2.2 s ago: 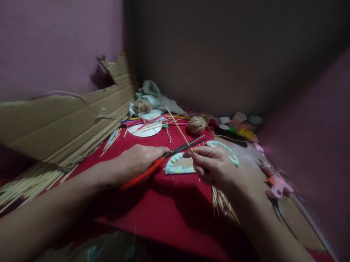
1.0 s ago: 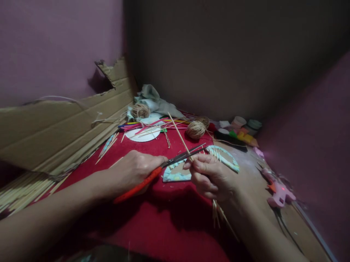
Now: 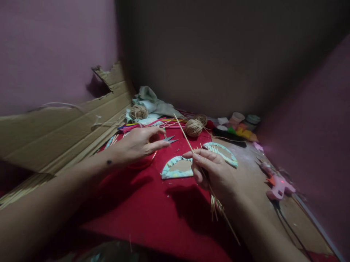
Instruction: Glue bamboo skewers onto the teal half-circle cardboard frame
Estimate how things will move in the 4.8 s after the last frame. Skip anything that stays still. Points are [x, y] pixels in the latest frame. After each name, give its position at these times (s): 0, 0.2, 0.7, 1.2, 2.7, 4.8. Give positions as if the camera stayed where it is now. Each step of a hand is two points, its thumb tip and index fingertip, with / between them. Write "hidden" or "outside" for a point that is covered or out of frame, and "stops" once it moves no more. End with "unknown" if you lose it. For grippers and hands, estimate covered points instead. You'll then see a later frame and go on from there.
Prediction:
scissors with red and yellow handles: [159, 143] [159, 143] [159, 143] [159, 143] [158, 145] [168, 164]
bamboo skewer: [200, 166] [195, 171] [192, 175] [193, 176] [216, 161] [194, 164]
left hand: [169, 144]/[166, 139] [188, 134]/[185, 150] [182, 140]/[182, 155] [181, 142]/[182, 155] [151, 149]/[153, 143] [166, 169]/[175, 164]
right hand: [191, 152]/[183, 157] [186, 159]/[180, 167] [183, 166]/[178, 172] [185, 167]/[180, 173] [209, 147]/[202, 149] [191, 162]/[183, 165]

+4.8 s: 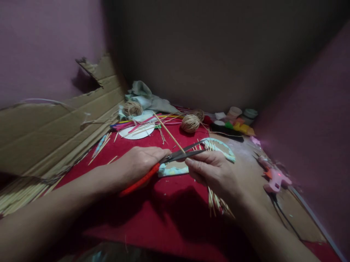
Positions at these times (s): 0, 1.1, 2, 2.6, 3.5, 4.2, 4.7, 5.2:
scissors with red and yellow handles: [163, 162] [161, 157] [151, 147] [145, 143] stops
bamboo skewer: [190, 160] [193, 155] [194, 157] [202, 162] [191, 184] [212, 192] [207, 179] [213, 160]
right hand: [186, 158]/[178, 162] [185, 149]/[183, 161] [192, 154]/[189, 165] [191, 147]/[191, 156] [175, 163]/[170, 168] [195, 145]/[192, 146] [218, 134]/[217, 136] [213, 149]/[210, 152]

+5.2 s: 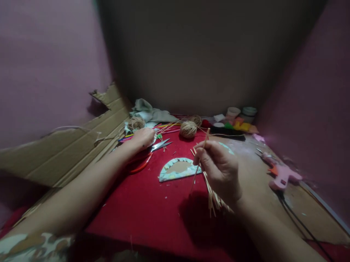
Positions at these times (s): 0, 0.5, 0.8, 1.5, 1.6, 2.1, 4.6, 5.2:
scissors with red and yellow handles: [149, 151] [149, 151] [149, 151] [149, 151] [149, 151] [149, 151] [156, 172] [157, 173]
bamboo skewer: [200, 160] [201, 148] [199, 151] [195, 153] [197, 155] [197, 160] [200, 197] [199, 201]
bamboo skewer: hidden [198, 106] [200, 110] [195, 118] [200, 113] [201, 115] [190, 180] [189, 181]
left hand: [154, 138]/[153, 140] [182, 160]/[179, 159] [191, 173]/[193, 173] [192, 175]/[192, 180] [193, 175]/[192, 180] [192, 178]/[191, 184] [163, 180]/[176, 164] [155, 180]/[159, 181]
right hand: [199, 150]/[196, 153] [196, 148]/[195, 153] [194, 151]/[191, 153] [191, 153]/[187, 155] [191, 152]/[187, 153] [194, 144]/[190, 138] [181, 169]/[178, 173] [178, 165]/[176, 171]

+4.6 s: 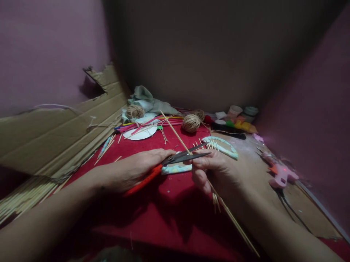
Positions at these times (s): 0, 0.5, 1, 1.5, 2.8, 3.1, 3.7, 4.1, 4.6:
scissors with red and yellow handles: [163, 164] [161, 165] [156, 156] hidden [158, 159] [158, 158] [159, 160] [159, 158] [145, 141]
bamboo skewer: [214, 192] [213, 196] [225, 184] hidden hidden hidden hidden hidden hidden
bamboo skewer: [202, 173] [201, 175] [201, 162] hidden [190, 150] [190, 149] [188, 151] [190, 149] [205, 143]
left hand: [169, 173]/[181, 157] [158, 172]/[162, 175] [156, 164]/[155, 169] unknown
right hand: [193, 161]/[188, 166] [189, 157]/[185, 164] [201, 142]/[198, 143] [217, 130]/[217, 130] [182, 148]/[186, 159] [187, 146]/[184, 154] [183, 150]/[185, 154] [184, 147]/[185, 153] [197, 136]/[197, 137]

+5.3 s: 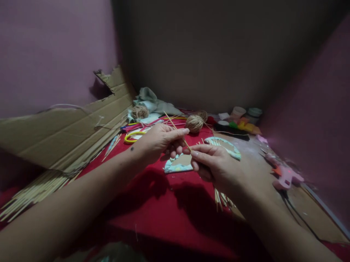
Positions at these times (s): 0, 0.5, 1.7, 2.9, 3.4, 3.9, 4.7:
bamboo skewer: [196, 159] [195, 160] [197, 163] [219, 155] [219, 148] [216, 144] [224, 143]
left hand: [193, 132]/[187, 148] [186, 134]/[185, 151] [187, 144]/[182, 143] unknown
right hand: [189, 151]/[187, 154] [187, 154]/[184, 156] [184, 151]/[184, 157] [229, 125]/[231, 125] [220, 139]/[218, 145] [215, 140]/[215, 150] [220, 145]/[222, 156]

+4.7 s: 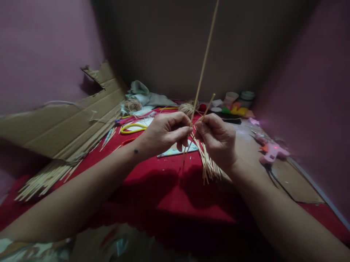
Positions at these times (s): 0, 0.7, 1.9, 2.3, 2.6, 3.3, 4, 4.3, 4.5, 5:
scissors with red and yellow handles: [140, 129] [140, 129] [140, 129] [140, 129] [140, 129] [145, 132] [156, 137] [158, 139] [160, 142] hidden
bamboo skewer: [201, 122] [196, 127] [189, 126] [189, 124] [190, 132] [205, 164] [210, 167] [208, 167] stops
bamboo skewer: [201, 76] [205, 79] [198, 90] [198, 89] [194, 102] [203, 156] [204, 146] [200, 150] [197, 151] [196, 149]
left hand: [192, 131]/[191, 135] [190, 148]/[189, 151] [188, 150]/[187, 154] [188, 149]/[185, 154] [186, 164]/[185, 163] [147, 137]/[145, 131] [160, 144]/[168, 137] [161, 147]/[169, 141] [165, 152]/[174, 144] unknown
right hand: [197, 124]/[200, 133] [194, 125]/[196, 136] [188, 120]/[184, 123] [189, 104]/[184, 105] [186, 98]/[185, 104] [188, 130]/[190, 131] [195, 128]/[193, 132] [189, 134]/[189, 141] [188, 142]/[185, 145] [188, 139]/[187, 145]

